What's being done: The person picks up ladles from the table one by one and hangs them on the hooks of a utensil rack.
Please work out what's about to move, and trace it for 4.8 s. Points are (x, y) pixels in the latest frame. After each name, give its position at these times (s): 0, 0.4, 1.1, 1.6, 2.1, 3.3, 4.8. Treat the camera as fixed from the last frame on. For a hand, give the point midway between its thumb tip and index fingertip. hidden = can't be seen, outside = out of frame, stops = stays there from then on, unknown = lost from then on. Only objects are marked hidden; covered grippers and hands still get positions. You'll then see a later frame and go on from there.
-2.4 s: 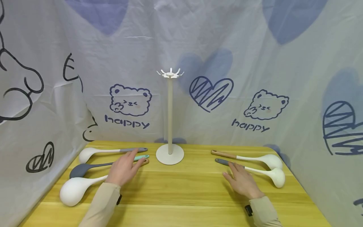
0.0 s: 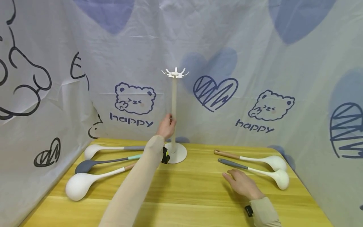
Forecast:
white utensil rack: (174, 119) (174, 119) (180, 124) (187, 128) (190, 134) (191, 137) (191, 138)
left hand: (174, 118) (175, 119) (181, 125) (187, 131) (191, 138) (192, 142) (159, 153)
right hand: (221, 170) (221, 170) (222, 168) (222, 165) (221, 164) (220, 165) (200, 163)

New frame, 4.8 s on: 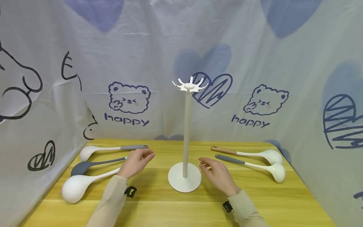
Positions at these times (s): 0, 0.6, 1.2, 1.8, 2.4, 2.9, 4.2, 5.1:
large white ladle with wooden handle: (103, 177) (103, 177) (105, 175) (107, 174) (107, 173) (112, 169) (124, 153) (150, 128)
left hand: (156, 152) (138, 154) (128, 165) (122, 169) (124, 166) (128, 162) (136, 143) (154, 123)
right hand: (197, 160) (186, 150) (183, 137) (185, 122) (185, 118) (185, 117) (194, 86) (195, 86)

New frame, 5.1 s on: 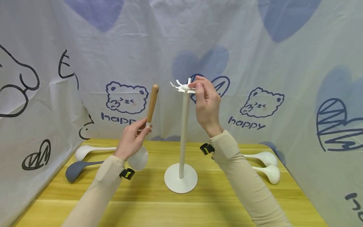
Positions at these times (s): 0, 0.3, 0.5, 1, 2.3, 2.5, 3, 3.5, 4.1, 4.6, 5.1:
large white ladle with wooden handle: (147, 128) (152, 123) (155, 119) (162, 116) (169, 117) (170, 118) (172, 119) (176, 120) (179, 120) stops
left hand: (151, 123) (156, 118) (159, 115) (165, 113) (171, 115) (172, 115) (174, 118) (178, 119) (180, 119) (181, 122) (177, 126)

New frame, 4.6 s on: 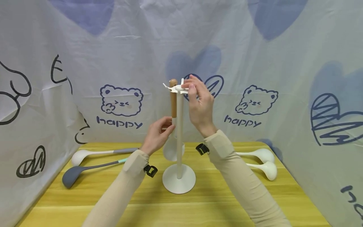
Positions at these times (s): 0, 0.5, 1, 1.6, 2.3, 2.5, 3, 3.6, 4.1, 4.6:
left hand: (175, 123) (172, 127) (165, 134) (156, 145) (157, 149) (157, 150) (149, 149) (130, 149) (118, 154) (116, 160)
right hand: (186, 87) (185, 89) (197, 93) (203, 120) (204, 137) (205, 138) (204, 139) (202, 140) (200, 143) (198, 145)

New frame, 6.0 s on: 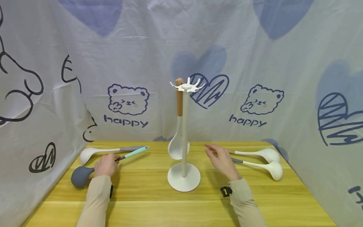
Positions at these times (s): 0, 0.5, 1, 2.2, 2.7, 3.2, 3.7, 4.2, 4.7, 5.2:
dark gray ladle with mint handle: (111, 163) (115, 154) (123, 144) (143, 132) (150, 124) (154, 119) (157, 120) (162, 123) (165, 124) (166, 125)
left hand: (122, 158) (126, 147) (131, 138) (147, 131) (153, 124) (157, 119) (160, 120) (164, 124) (168, 124) (168, 127)
right hand: (203, 145) (201, 144) (195, 135) (199, 97) (194, 90) stops

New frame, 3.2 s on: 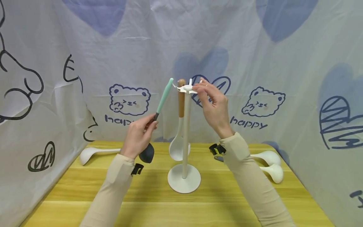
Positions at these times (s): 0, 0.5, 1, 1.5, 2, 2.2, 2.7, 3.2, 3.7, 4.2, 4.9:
dark gray ladle with mint handle: (155, 119) (158, 121) (163, 124) (166, 125) stops
left hand: (158, 120) (161, 121) (166, 124) (169, 125) (169, 128) (169, 129) (166, 129) (161, 133) (154, 137) (139, 141) (128, 147)
right hand: (194, 90) (194, 90) (194, 91) (194, 91) (193, 91) (194, 92) (201, 96) (201, 109) (201, 122) (204, 133) (208, 141)

